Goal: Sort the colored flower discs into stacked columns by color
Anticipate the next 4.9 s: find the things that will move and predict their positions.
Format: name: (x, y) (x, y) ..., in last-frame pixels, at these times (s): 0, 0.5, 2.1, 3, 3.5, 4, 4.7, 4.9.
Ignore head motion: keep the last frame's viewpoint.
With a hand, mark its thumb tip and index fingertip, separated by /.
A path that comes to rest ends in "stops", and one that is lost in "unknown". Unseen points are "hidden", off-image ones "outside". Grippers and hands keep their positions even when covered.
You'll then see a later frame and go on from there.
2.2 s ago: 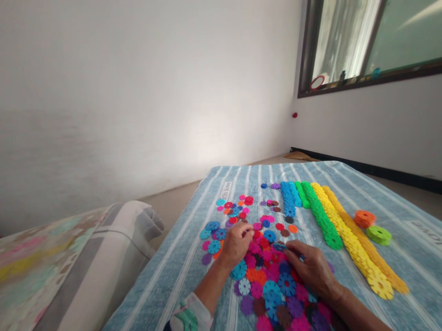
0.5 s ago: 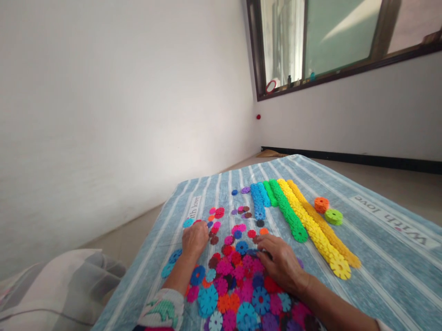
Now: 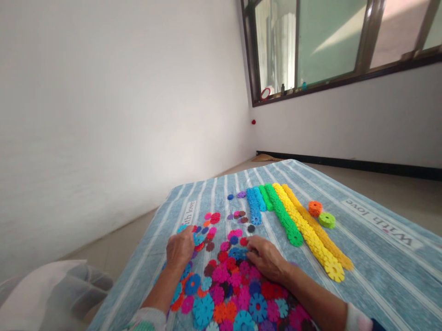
blue flower disc: hidden hidden (171, 273) (172, 264) (171, 262) (171, 255) (260, 221) (260, 221)
left hand: (191, 233)/(194, 231) (228, 217)/(232, 214) unknown
right hand: (250, 253)/(249, 255) (246, 260)/(245, 262) (248, 270)/(249, 276) (248, 272)/(249, 278) (247, 272)/(244, 274) (246, 267)/(244, 274) (248, 264)/(247, 267) (247, 263)/(247, 266)

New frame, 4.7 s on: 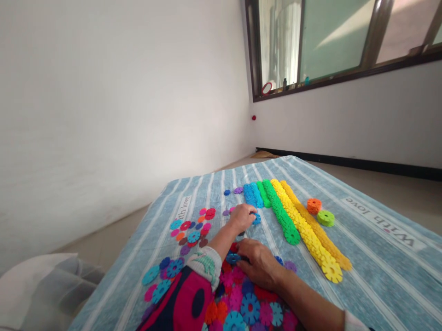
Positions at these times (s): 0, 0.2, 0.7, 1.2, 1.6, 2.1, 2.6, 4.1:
left hand: (253, 216)/(259, 215) (252, 215)/(256, 213) (258, 225)/(251, 212) (245, 224)/(240, 216) (174, 263)/(175, 259) (175, 280)/(177, 273) (178, 281)/(181, 272) (200, 272)/(200, 282)
right hand: (241, 263)/(240, 266) (240, 262)/(240, 265) (242, 264)/(233, 261) (241, 267)/(235, 270) (240, 268)/(238, 273) (240, 270)/(236, 273) (240, 269)/(235, 273) (243, 255)/(244, 258)

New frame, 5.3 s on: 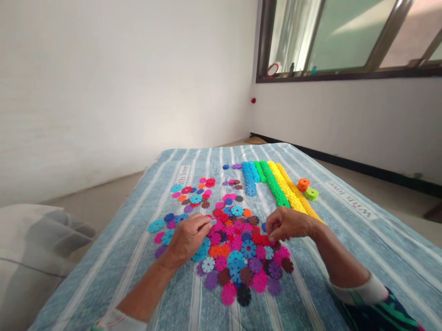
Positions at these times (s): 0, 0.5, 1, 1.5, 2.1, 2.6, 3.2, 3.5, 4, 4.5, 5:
small stack of pale blue flower discs: (213, 222) (221, 229) (222, 229) (232, 230) (232, 229) (226, 225) (226, 225) (226, 224) (223, 225) (211, 221) (221, 226)
pale blue flower disc: hidden hidden (258, 231) (236, 230) hidden hidden hidden hidden hidden hidden hidden
left hand: (211, 223)/(214, 228) (219, 230)/(220, 235) (219, 230)/(222, 236) (230, 231)/(234, 234) (230, 231)/(234, 231) (225, 227)/(226, 224) (224, 227)/(226, 225) (224, 227)/(225, 223) (222, 228)/(224, 226) (209, 223)/(213, 222) (219, 229)/(222, 227)
right hand: (271, 241)/(272, 241) (270, 259)/(264, 249) (260, 232)/(263, 232) (238, 230)/(241, 232) (242, 222)/(242, 226) (266, 210)/(267, 213) (271, 222)/(269, 217) (272, 223)/(270, 220) (260, 229)/(258, 227) (262, 247)/(260, 246) (260, 252)/(256, 251)

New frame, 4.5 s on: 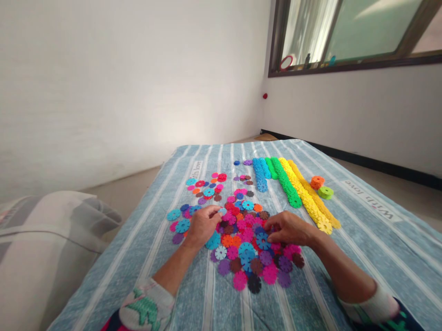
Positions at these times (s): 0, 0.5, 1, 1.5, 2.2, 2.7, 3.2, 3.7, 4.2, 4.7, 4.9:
small stack of pale blue flower discs: (222, 211) (232, 217) (244, 232) (241, 230) (242, 231) (242, 230) (241, 227) (217, 207) (211, 205) (232, 223) (231, 223)
pale blue flower disc: (220, 252) (220, 252) (220, 252) (220, 252) (220, 252) (220, 252) (220, 252) (214, 257) (212, 259) (232, 227) (230, 225)
pale blue flower disc: hidden hidden hidden hidden hidden (249, 240) (243, 227) hidden hidden hidden hidden
left hand: (221, 214)/(224, 213) (230, 219)/(233, 218) (243, 234)/(244, 237) (240, 232)/(241, 234) (241, 234)/(242, 236) (242, 231)/(244, 232) (244, 230)/(245, 229) (217, 208)/(218, 207) (212, 207)/(213, 207) (233, 225)/(235, 225) (235, 227)/(236, 227)
right hand: (272, 239)/(270, 238) (270, 244)/(266, 242) (256, 267)/(258, 269) (263, 257)/(268, 266) (256, 263)/(256, 260) (251, 241)/(255, 242) (244, 226)/(249, 230) (217, 261)/(224, 257) (218, 261)/(219, 256) (235, 222)/(242, 226) (233, 223)/(240, 227)

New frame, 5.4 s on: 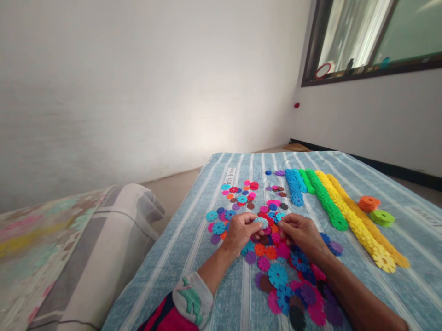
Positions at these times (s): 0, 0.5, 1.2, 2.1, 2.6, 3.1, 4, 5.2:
small stack of pale blue flower discs: (262, 222) (266, 227) (262, 220) (256, 214) (274, 233) (275, 235) (278, 236) (276, 229)
pale blue flower disc: hidden hidden hidden hidden hidden (305, 243) (281, 237) (287, 226)
left hand: (264, 225)/(265, 223) (273, 233)/(273, 231) (267, 223)/(263, 221) (261, 215)/(256, 214) (277, 236)/(274, 231) (277, 238)/(279, 232) (281, 233)/(279, 235) (278, 230)/(278, 228)
right hand: (277, 222)/(280, 230) (270, 228)/(269, 233) (287, 231)/(278, 226) (311, 234)/(306, 238) (314, 257)/(314, 256) (304, 246)/(309, 247) (282, 236)/(282, 242) (288, 226)/(288, 230)

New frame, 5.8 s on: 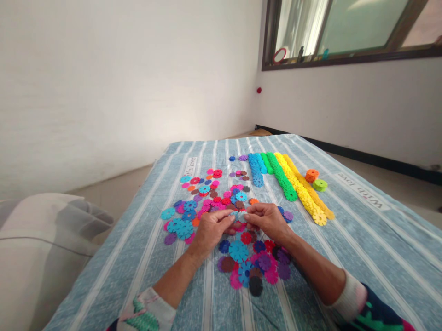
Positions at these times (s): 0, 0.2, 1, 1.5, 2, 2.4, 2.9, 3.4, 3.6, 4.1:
small stack of pale blue flower discs: (238, 216) (239, 219) (239, 219) (239, 220) (229, 213) (224, 211) (217, 208) (215, 206) stops
left hand: (237, 217)/(239, 213) (238, 219)/(240, 214) (241, 224)/(243, 216) (238, 221)/(241, 217) (231, 214)/(231, 211) (225, 210)/(224, 208) (219, 207)/(218, 205) (215, 206)/(215, 204) stops
right hand: (243, 216)/(246, 219) (242, 218)/(245, 222) (241, 220)/(242, 222) (241, 220)/(241, 222) (237, 244)/(235, 236) (240, 221)/(240, 220) (239, 260)/(233, 252) (250, 269)/(255, 267) (234, 261)/(237, 258) (252, 228)/(254, 236)

